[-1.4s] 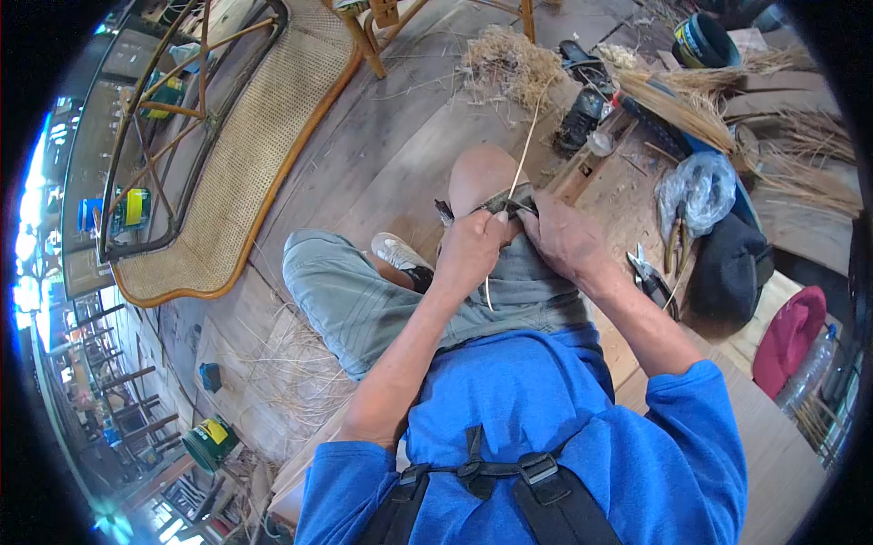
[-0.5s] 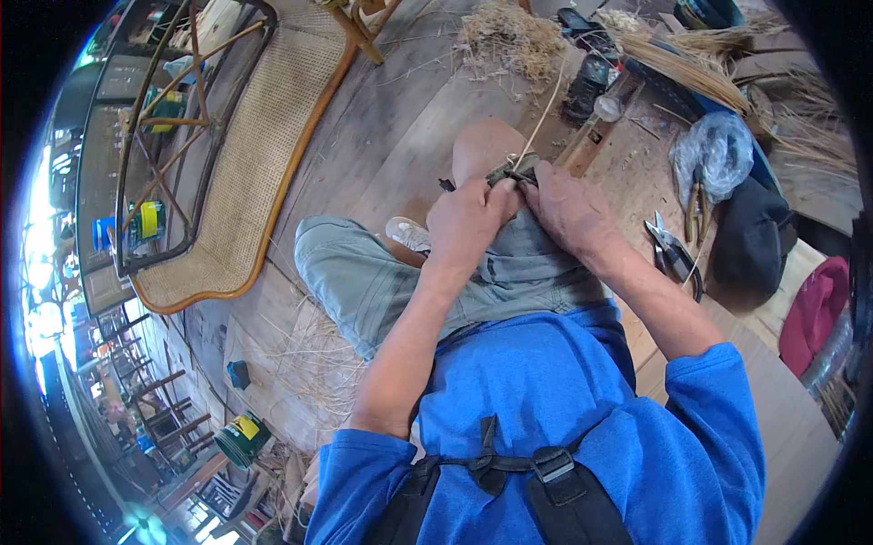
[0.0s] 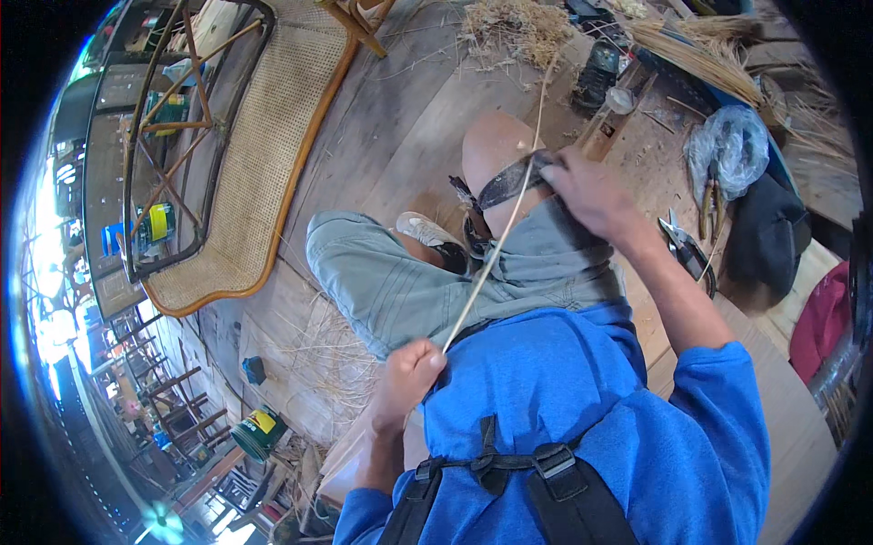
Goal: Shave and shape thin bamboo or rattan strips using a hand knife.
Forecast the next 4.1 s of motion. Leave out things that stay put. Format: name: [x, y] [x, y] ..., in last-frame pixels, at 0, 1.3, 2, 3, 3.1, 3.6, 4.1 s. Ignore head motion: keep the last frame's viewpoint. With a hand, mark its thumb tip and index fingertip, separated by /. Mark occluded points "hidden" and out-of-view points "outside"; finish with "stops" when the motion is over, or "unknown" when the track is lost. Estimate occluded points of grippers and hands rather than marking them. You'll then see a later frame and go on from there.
dark-handled hand knife: [550, 161] [537, 170] [567, 304] [524, 314] [531, 306] [558, 263] [551, 319]
long thin rattan strip: [502, 240] [522, 178] [508, 228] [493, 254] [494, 257] [494, 267] [509, 243]
left hand: [444, 346]/[435, 368] [514, 199]/[498, 215] [474, 290]/[487, 297] [440, 370]/[443, 365] [431, 384]/[435, 378] [396, 414]/[396, 406] [477, 302]/[479, 301]
right hand: [553, 168]/[568, 167] [539, 179]/[555, 175] [522, 271]/[518, 256] [481, 292]/[485, 291] [486, 283]/[491, 287] [522, 232]/[519, 233] [494, 281]/[496, 276]

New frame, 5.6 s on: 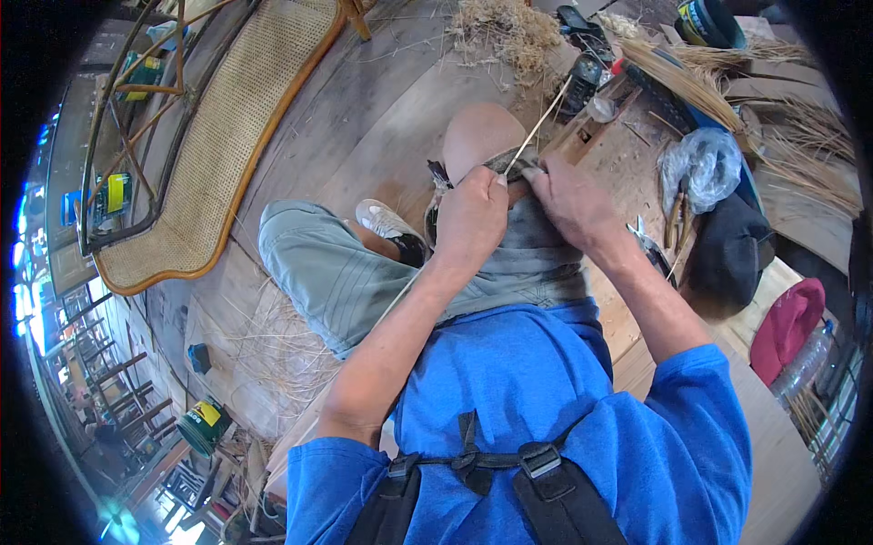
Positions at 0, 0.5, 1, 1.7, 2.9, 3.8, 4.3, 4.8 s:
dark-handled hand knife: [536, 168] [524, 168] [510, 170] [519, 167] [530, 218] [532, 144] [570, 131] [566, 128]
long thin rattan strip: [509, 169] [456, 260] [488, 180] [463, 232] hidden hidden hidden hidden
left hand: [498, 179]/[493, 190] [375, 389]/[381, 393] [467, 203]/[450, 218] [412, 285]/[397, 284] [375, 295]/[381, 281] [202, 384]/[206, 383] [190, 480]/[201, 488] [366, 311]/[370, 310]
right hand: [536, 171]/[553, 174] [521, 175]/[540, 170] [513, 177]/[531, 172] [518, 174]/[536, 169] [503, 228]/[507, 221] [460, 88]/[459, 89] [529, 92]/[533, 93] [544, 116]/[556, 131]

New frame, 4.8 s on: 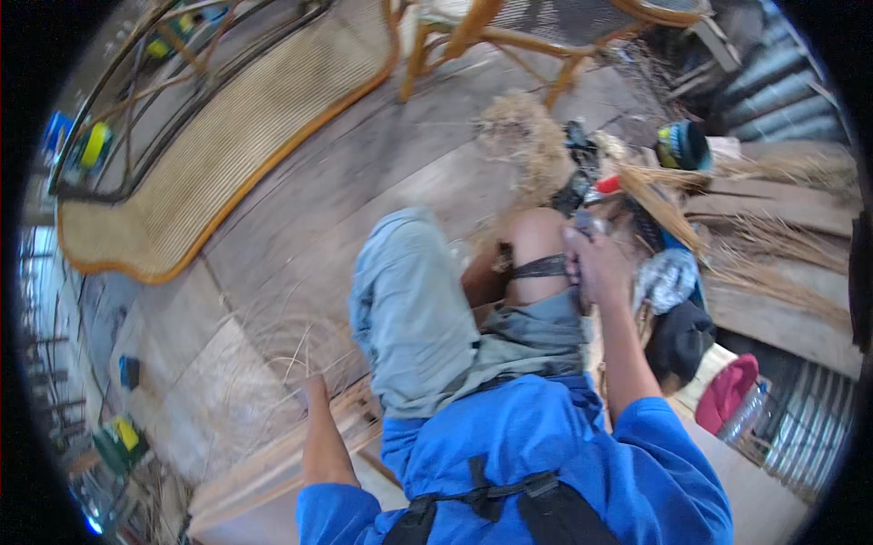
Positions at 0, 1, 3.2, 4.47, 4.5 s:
dark-handled hand knife: [582, 243] [646, 192] [593, 192] [651, 213] [637, 223]
long thin rattan strip: hidden hidden [502, 222] [508, 233] [520, 233]
left hand: [316, 374]/[319, 374] [323, 255]/[301, 247] [495, 250]/[491, 246] [498, 260]/[497, 257] [519, 252]/[518, 250]
right hand: [569, 231]/[573, 243] [659, 188]/[656, 188] [582, 187]/[580, 196] [653, 209]/[648, 211] [635, 218]/[629, 221]

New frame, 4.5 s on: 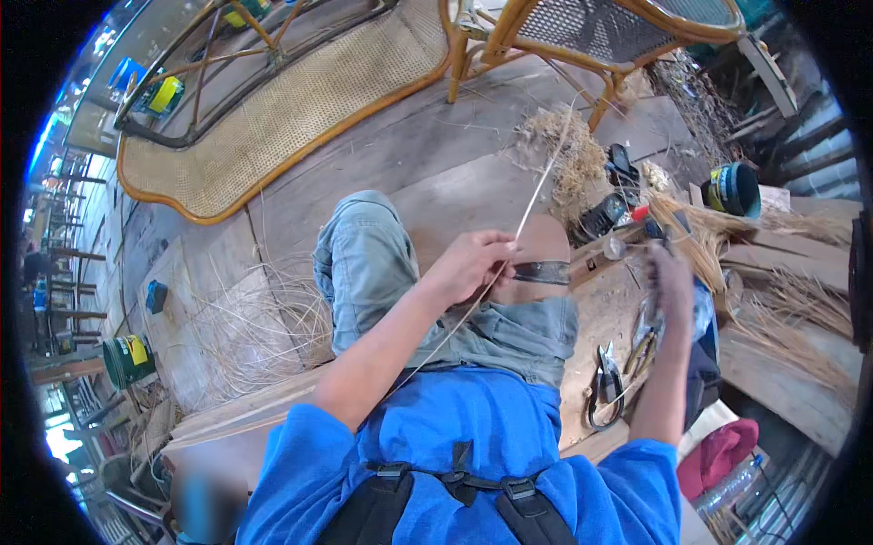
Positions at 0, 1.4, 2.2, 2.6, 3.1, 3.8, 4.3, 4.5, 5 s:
dark-handled hand knife: [656, 252] [639, 268] [618, 301] [599, 321] [653, 281] [638, 318] [570, 317] [606, 310] [665, 227]
long thin rattan strip: [520, 232] [565, 283] [582, 274] [590, 275] [593, 280] [598, 289] [594, 270] [547, 251] [533, 238]
left hand: [513, 248]/[516, 248] [494, 317]/[483, 328] [555, 293]/[554, 297] [560, 285]/[559, 295] [571, 288]/[570, 296] [582, 311]/[584, 310] [536, 353]/[538, 345] [517, 316]/[522, 305] [492, 284]/[487, 300]
right hand: [654, 246]/[649, 249] [646, 236]/[644, 250] [653, 254]/[627, 255] [620, 284]/[588, 282] [667, 261]/[657, 254] [666, 285]/[647, 281] [557, 295]/[548, 295] [618, 260]/[610, 268] [663, 207]/[659, 214]

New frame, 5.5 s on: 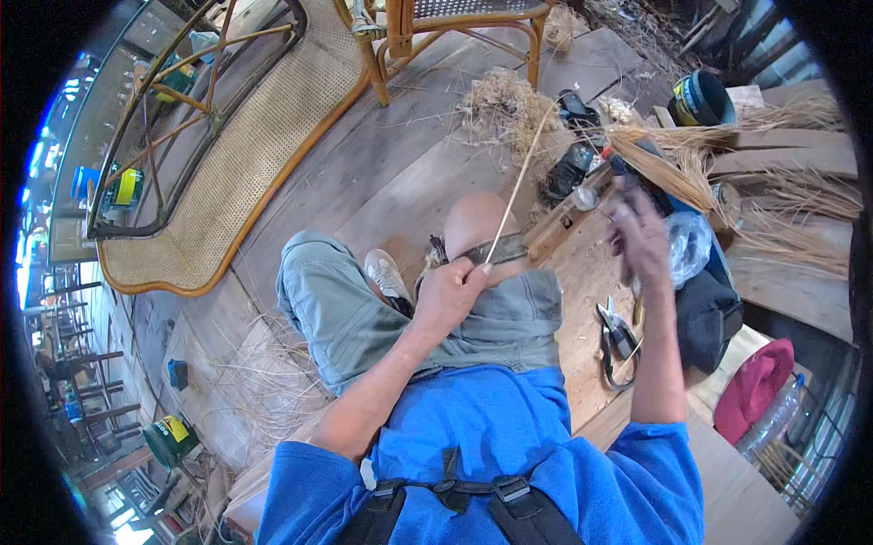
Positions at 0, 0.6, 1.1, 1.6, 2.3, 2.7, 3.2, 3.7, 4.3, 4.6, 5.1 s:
dark-handled hand knife: [626, 218] [502, 256] [504, 252] [509, 253] [587, 238] [512, 255] [542, 233] [506, 254] [508, 253] [505, 251] [549, 234]
long thin rattan strip: [510, 204] [496, 239] [445, 296] [510, 231] [452, 295] [464, 285] [472, 274] [452, 303] [444, 307] [479, 264] [456, 311]
left hand: [484, 269]/[469, 285] [458, 302]/[448, 315] [311, 450]/[304, 458] [489, 259]/[472, 271] [400, 386]/[398, 392] [424, 327]/[419, 343] [450, 303]/[448, 309] [403, 366]/[401, 373] [381, 311]/[379, 311] [458, 289]/[444, 302] [345, 416]/[340, 433]
right hand: [614, 209]/[615, 198] [502, 264]/[518, 263] [502, 261]/[518, 259] [507, 260]/[524, 257] [565, 237]/[565, 244] [510, 261]/[529, 263] [542, 238]/[551, 244] [504, 260]/[523, 260] [506, 260]/[523, 259] [504, 259]/[520, 257] [548, 241]/[555, 245]

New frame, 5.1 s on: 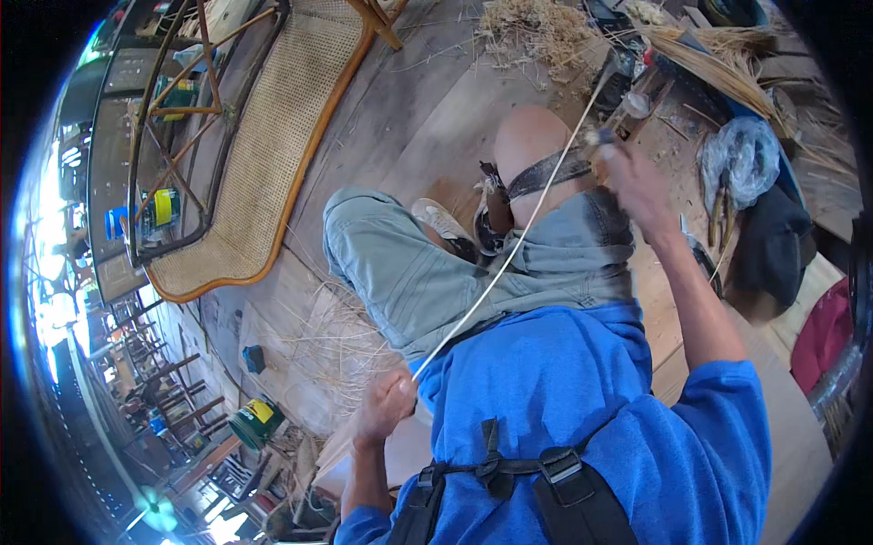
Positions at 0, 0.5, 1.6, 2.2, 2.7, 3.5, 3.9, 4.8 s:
dark-handled hand knife: [607, 147] [634, 156] [562, 171] [550, 173] [635, 173] [579, 65] [568, 139] [532, 282]
long thin rattan strip: [518, 245] [578, 197] [490, 252] [520, 197] [472, 323] [463, 205] [382, 230] [496, 221]
left hand: [412, 377]/[409, 396] [546, 237]/[534, 256] [388, 396]/[379, 404] [509, 228]/[496, 244] [426, 378]/[437, 377] [414, 321]/[416, 318] [379, 309]/[391, 312] [480, 265]/[482, 260]
right hand: [608, 155]/[616, 159] [634, 170]/[637, 180] [565, 182]/[580, 180] [558, 184]/[574, 184] [617, 154]/[620, 170] outside/[561, 8] unknown

